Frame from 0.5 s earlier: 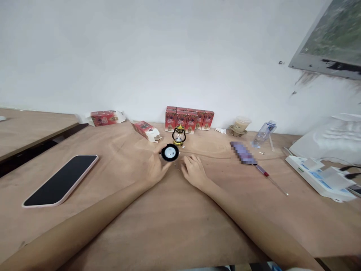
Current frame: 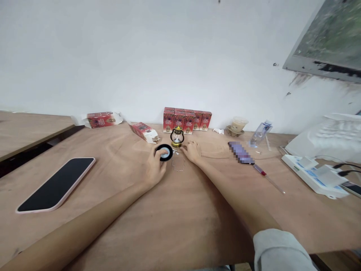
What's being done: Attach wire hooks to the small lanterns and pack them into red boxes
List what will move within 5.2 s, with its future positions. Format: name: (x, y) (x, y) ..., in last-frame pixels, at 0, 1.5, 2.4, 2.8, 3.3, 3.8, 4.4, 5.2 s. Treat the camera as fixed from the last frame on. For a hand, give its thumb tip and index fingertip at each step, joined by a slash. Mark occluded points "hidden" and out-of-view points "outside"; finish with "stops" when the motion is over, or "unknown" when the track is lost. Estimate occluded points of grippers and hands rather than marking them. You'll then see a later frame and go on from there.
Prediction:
small black lantern: (164, 153) (170, 156) (171, 156) (167, 153) (160, 150) (163, 151) (166, 153) (168, 155)
thin wire hook: (178, 165) (178, 165) (178, 165) (176, 164) (175, 163) (173, 163) (184, 158) (183, 158)
left hand: (163, 159)/(167, 152) (165, 159)/(170, 150) (168, 159)/(169, 150) (168, 156)/(165, 149) (167, 153)/(157, 140) unknown
right hand: (182, 147)/(183, 148) (178, 160)/(174, 161) (177, 161)/(172, 160) (175, 163)/(168, 153) (177, 165)/(176, 151) (180, 171)/(172, 170) (188, 157)/(186, 158) (188, 157)/(187, 158)

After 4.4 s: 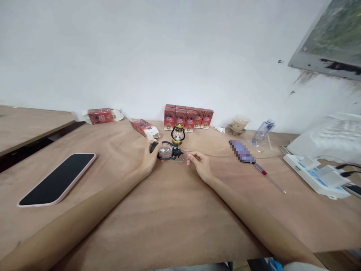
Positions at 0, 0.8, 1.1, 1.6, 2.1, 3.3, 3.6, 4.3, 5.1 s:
small black lantern: (166, 151) (169, 152) (170, 152) (173, 155) (173, 154) (175, 153) (175, 153) (174, 152) (185, 155)
thin wire hook: (184, 156) (184, 156) (184, 157) (188, 158) (189, 157) (190, 152) (192, 152) (188, 149) hidden
left hand: (161, 142)/(159, 144) (166, 145)/(163, 146) (166, 146)/(163, 147) (170, 151)/(167, 148) (170, 151)/(166, 149) (172, 155)/(168, 150) (172, 154)/(168, 150) (171, 159)/(169, 150) (178, 161)/(175, 151)
right hand: (188, 155)/(186, 155) (188, 154)/(188, 156) (188, 154)/(187, 156) (187, 155)/(187, 158) (189, 155)/(189, 154) (193, 151)/(192, 154) (197, 149)/(194, 151) (187, 158)/(189, 145) (184, 159)/(192, 149)

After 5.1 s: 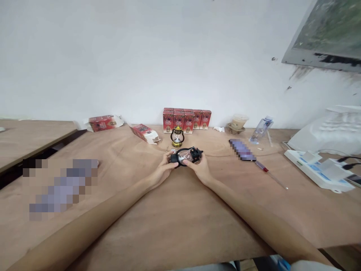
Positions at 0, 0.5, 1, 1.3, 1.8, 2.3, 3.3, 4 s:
small black lantern: (185, 157) (194, 153) (189, 153) (186, 153) (187, 151) (198, 150) stops
red cardboard lantern box: (146, 134) (146, 134) (146, 134) (146, 134) (146, 134) (146, 134) (140, 130) (159, 159)
left hand: (177, 163)/(175, 153) (161, 153)/(160, 149) (175, 168)/(179, 157) (178, 170)/(183, 157) (176, 168)/(180, 161) (173, 169)/(179, 162) (152, 146)/(150, 135) (164, 180)/(171, 171)

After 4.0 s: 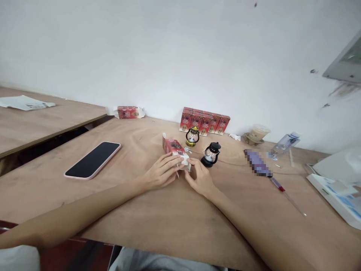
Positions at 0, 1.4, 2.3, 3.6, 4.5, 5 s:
red cardboard lantern box: (177, 152) (174, 159) stops
left hand: (176, 173)/(184, 166) (178, 179)/(186, 170) (177, 173)/(188, 177) (178, 177)/(184, 168) (178, 178)/(184, 171) (179, 180)/(182, 170)
right hand: (187, 171)/(186, 161) (187, 176)/(185, 164) (193, 168)/(191, 165) (185, 173)/(187, 170) (186, 172)/(189, 170) (186, 172)/(186, 169)

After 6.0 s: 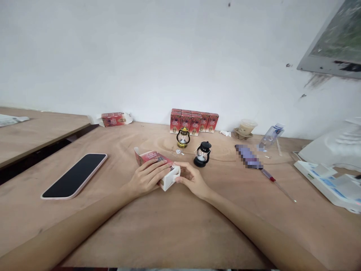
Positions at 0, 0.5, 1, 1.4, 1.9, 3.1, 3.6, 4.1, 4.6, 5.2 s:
small black lantern: (202, 154) (202, 154) (202, 154) (202, 154) (203, 154) (209, 146) (176, 145) (172, 143) (172, 157) (175, 168)
red cardboard lantern box: (160, 167) (163, 172) (174, 150) (168, 157) hidden (173, 161) (170, 168) (171, 166) (173, 167) (174, 175)
left hand: (166, 179)/(171, 170) (167, 187)/(173, 177) (166, 178)/(168, 167) (166, 170)/(156, 151) unknown
right hand: (175, 180)/(174, 165) (174, 189)/(175, 171) (178, 181)/(172, 178) (190, 169)/(191, 158) (198, 155)/(206, 145) (206, 151)/(226, 138) (178, 143)/(185, 122) (172, 152)/(175, 132) (175, 151)/(171, 155) (182, 161)/(173, 138)

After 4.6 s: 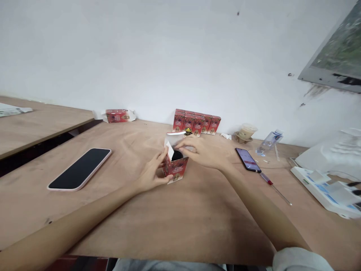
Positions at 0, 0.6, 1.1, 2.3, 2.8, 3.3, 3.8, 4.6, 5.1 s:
small black lantern: (177, 155) (180, 166) hidden hidden hidden hidden hidden hidden hidden
small gold lantern: (188, 132) (188, 132) (188, 132) (188, 132) (188, 132) (188, 132) (188, 132) (188, 135) (196, 143)
red cardboard lantern box: (177, 166) (179, 172) (183, 174) (182, 171) (181, 171) (211, 159) (210, 127) stops
left hand: (172, 176)/(168, 147) (170, 186)/(174, 152) (175, 186)/(168, 148) (139, 151)/(130, 140) (93, 146)/(88, 140) unknown
right hand: (181, 150)/(177, 153) (189, 160)/(180, 137) (189, 163)/(180, 158) (181, 180)/(173, 162) (183, 179)/(173, 163) (213, 164)/(210, 149) (212, 131)/(210, 121) (184, 140)/(185, 130) (202, 141)/(204, 141)

